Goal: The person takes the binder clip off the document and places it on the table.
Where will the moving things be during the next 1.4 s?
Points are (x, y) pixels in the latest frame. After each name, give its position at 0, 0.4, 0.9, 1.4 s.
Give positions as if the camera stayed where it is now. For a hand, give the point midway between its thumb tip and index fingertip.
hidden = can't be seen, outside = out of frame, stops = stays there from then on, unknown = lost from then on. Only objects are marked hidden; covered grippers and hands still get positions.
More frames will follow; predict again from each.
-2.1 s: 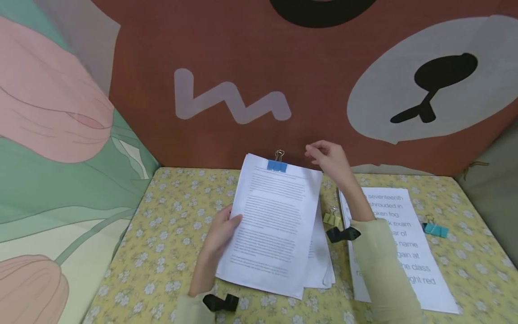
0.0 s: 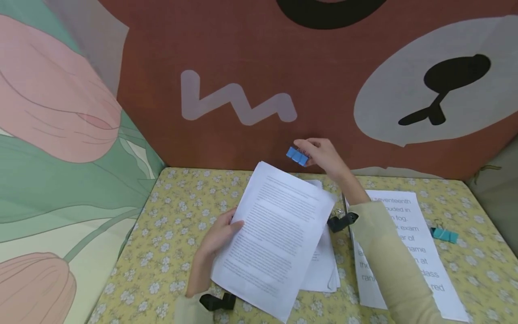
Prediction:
blue binder clip: (297, 157) (295, 162) (290, 162) (276, 170)
stack of small-print white pages: (273, 238) (266, 230) (253, 226) (225, 224)
left hand: (249, 216) (240, 213) (226, 210) (200, 211)
right hand: (299, 149) (298, 155) (291, 159) (280, 168)

